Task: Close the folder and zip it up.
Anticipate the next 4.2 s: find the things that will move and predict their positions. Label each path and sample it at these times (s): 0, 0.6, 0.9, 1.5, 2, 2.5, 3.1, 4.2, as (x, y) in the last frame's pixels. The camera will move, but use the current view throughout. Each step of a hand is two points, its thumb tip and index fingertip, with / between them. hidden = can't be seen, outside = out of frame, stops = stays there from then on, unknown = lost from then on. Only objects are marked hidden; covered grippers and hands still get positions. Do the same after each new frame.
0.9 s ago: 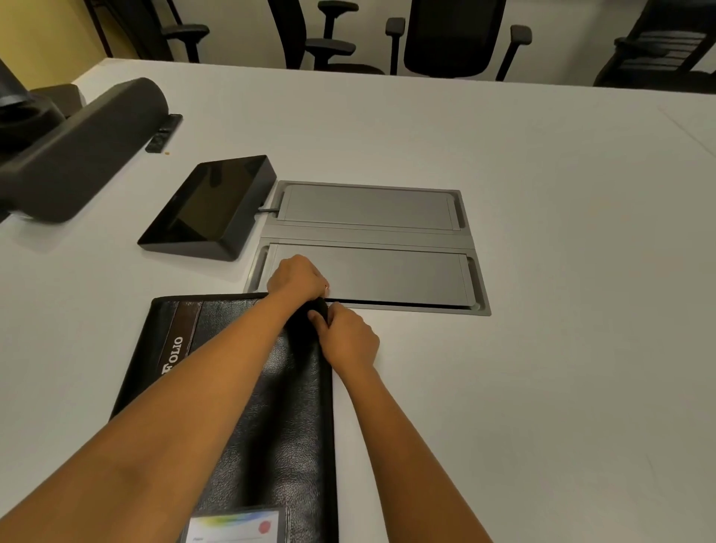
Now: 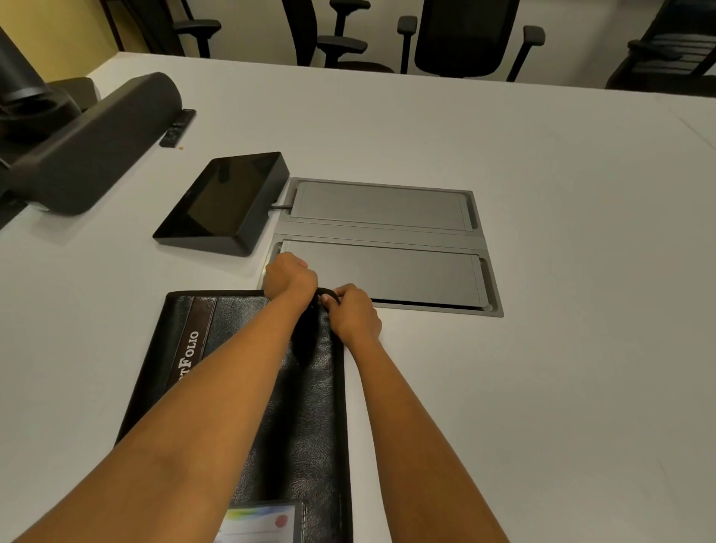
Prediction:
black leather portfolio folder: (241, 425) (239, 432) (249, 428) (254, 430) (258, 432) (262, 426) stops
left hand: (307, 278)/(304, 265) (320, 286)/(310, 290) (258, 281)/(240, 284) (253, 275)/(244, 275) (187, 275)/(190, 275) (200, 302)/(196, 276) (193, 406)/(184, 361) outside
right hand: (325, 291)/(333, 292) (332, 295)/(335, 293) (352, 297)/(354, 297) (306, 288)/(319, 286) (306, 290)/(320, 288) (321, 309)/(329, 285) (310, 403)/(331, 364) outside

